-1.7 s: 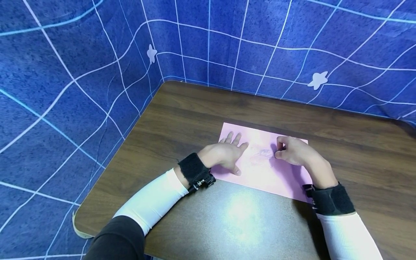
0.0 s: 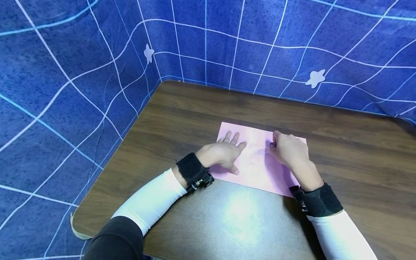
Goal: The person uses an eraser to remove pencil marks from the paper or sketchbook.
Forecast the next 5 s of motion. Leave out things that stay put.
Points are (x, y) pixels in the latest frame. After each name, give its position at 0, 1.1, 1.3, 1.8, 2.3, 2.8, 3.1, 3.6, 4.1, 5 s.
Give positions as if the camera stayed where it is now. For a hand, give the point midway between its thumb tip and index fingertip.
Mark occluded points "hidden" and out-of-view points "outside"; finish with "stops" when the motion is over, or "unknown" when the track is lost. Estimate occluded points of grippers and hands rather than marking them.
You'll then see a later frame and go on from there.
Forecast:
small dark eraser: (272, 145) (256, 151) (255, 152) (262, 148) (258, 150) (253, 153) (261, 149) (256, 152) (261, 150) (267, 148)
right hand: (271, 146) (248, 154) (248, 154) (256, 150) (251, 152) (247, 155) (255, 151) (249, 154) (256, 151) (260, 149)

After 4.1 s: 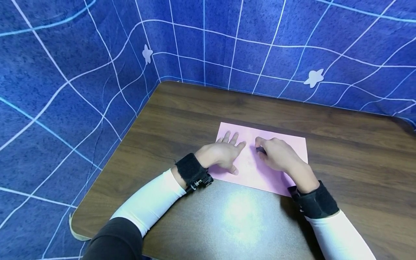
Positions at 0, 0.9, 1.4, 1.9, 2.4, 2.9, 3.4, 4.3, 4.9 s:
small dark eraser: (260, 149) (266, 148) (254, 150) (255, 150) (259, 150) (272, 153) (272, 151) (259, 149) (271, 152)
right hand: (256, 151) (259, 149) (247, 150) (247, 152) (251, 153) (266, 157) (265, 154) (252, 152) (266, 156)

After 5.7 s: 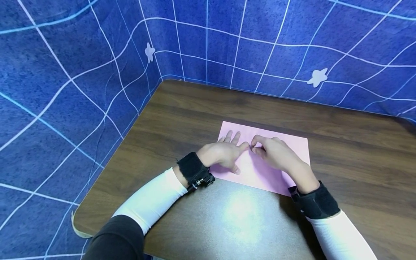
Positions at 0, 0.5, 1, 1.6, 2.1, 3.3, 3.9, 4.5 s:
small dark eraser: (254, 148) (258, 150) (274, 152) (270, 150) (257, 148) (274, 150) (258, 148) (264, 150)
right hand: (249, 150) (253, 153) (270, 156) (265, 149) (253, 150) (271, 151) (255, 149) (261, 151)

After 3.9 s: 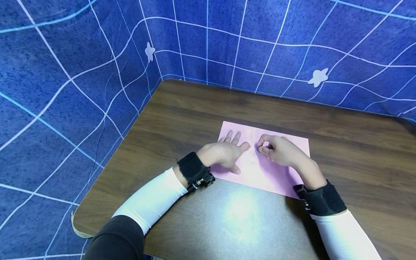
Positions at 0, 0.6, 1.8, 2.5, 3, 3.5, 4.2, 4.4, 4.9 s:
small dark eraser: (259, 148) (264, 150) (264, 149) (270, 151) (275, 151) (258, 146) (260, 149) (262, 150) (272, 150)
right hand: (256, 149) (261, 151) (261, 149) (267, 152) (271, 152) (256, 147) (259, 151) (261, 150) (270, 150)

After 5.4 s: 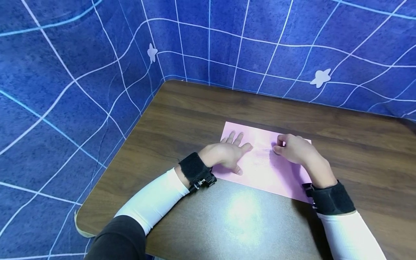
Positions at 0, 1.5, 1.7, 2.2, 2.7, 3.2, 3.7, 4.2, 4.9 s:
small dark eraser: (274, 149) (264, 149) (271, 149) (277, 150) (274, 147) (260, 148) (265, 149) (275, 150) (273, 146)
right hand: (271, 149) (264, 148) (270, 148) (275, 149) (271, 146) (259, 148) (264, 148) (273, 149) (270, 143)

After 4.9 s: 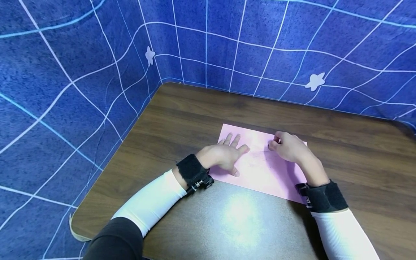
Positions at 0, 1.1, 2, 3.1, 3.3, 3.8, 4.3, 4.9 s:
small dark eraser: (269, 147) (264, 149) (263, 144) (265, 149) (268, 150) (266, 146) (258, 149) (270, 149)
right hand: (266, 145) (264, 148) (263, 144) (264, 148) (267, 148) (265, 145) (258, 149) (270, 147)

